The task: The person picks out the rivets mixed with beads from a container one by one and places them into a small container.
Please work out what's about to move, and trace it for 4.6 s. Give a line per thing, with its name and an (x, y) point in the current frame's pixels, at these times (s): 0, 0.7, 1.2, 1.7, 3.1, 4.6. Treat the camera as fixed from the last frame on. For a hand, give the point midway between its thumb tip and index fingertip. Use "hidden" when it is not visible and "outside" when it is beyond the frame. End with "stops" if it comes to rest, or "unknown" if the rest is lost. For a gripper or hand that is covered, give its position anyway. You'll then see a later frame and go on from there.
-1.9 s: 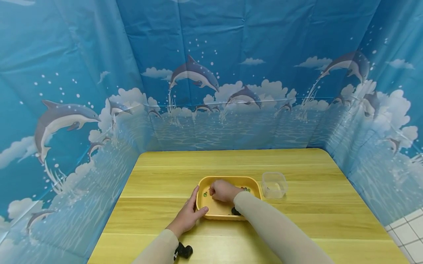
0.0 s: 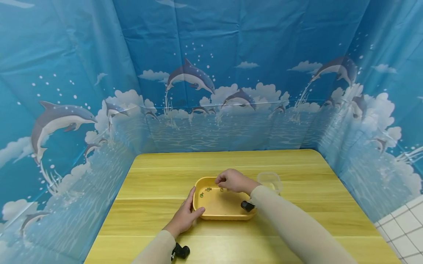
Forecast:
small metal rivet: (217, 184) (242, 171) (260, 168) hidden hidden hidden
right hand: (223, 185) (248, 172) (267, 169) (274, 172) (256, 172) (217, 184)

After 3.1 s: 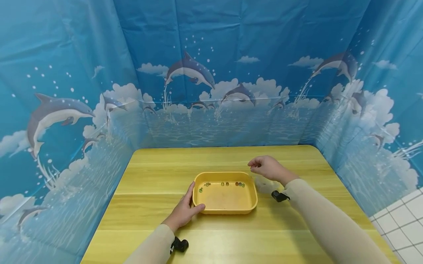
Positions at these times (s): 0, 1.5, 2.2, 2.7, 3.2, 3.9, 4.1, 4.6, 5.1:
right hand: (256, 168) (216, 180) (210, 186) (209, 190) (207, 192) (208, 193) stops

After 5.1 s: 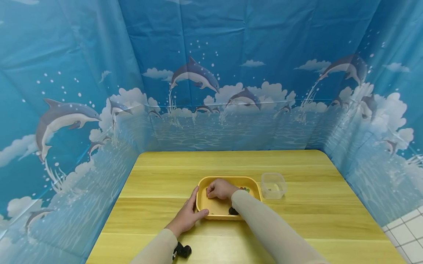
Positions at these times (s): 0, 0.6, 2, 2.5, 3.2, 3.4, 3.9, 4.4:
small metal rivet: hidden hidden hidden (209, 197) (209, 194) (210, 190) (220, 180) (238, 173)
right hand: (214, 197) (214, 197) (215, 198) (215, 198) (215, 194) (217, 190) (227, 180) (245, 173)

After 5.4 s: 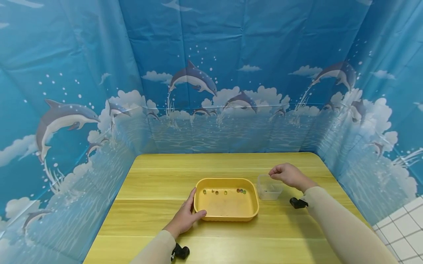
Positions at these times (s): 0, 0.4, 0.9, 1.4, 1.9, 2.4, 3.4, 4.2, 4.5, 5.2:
right hand: (276, 176) (280, 178) (279, 178) (273, 175) (242, 180) (223, 188) (211, 194) (211, 195) stops

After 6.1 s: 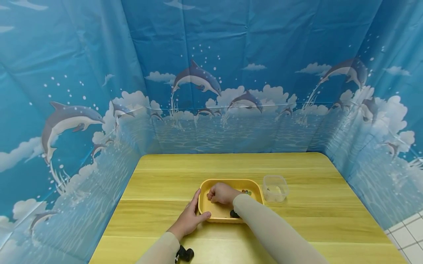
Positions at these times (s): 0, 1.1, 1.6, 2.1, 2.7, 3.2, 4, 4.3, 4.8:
small metal rivet: hidden hidden hidden hidden (210, 200) (210, 199) (213, 196) (215, 193) (220, 188)
right hand: (217, 201) (216, 201) (217, 201) (217, 201) (216, 201) (217, 200) (220, 196) (222, 194) (226, 188)

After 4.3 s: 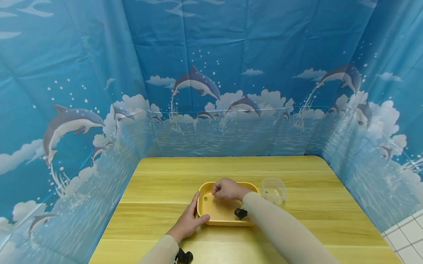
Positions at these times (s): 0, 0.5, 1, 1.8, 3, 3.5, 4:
small metal rivet: (213, 196) (219, 190) (226, 186) (243, 178) (273, 177) hidden hidden
right hand: (221, 197) (225, 190) (232, 186) (250, 178) (279, 177) (284, 179) (284, 180)

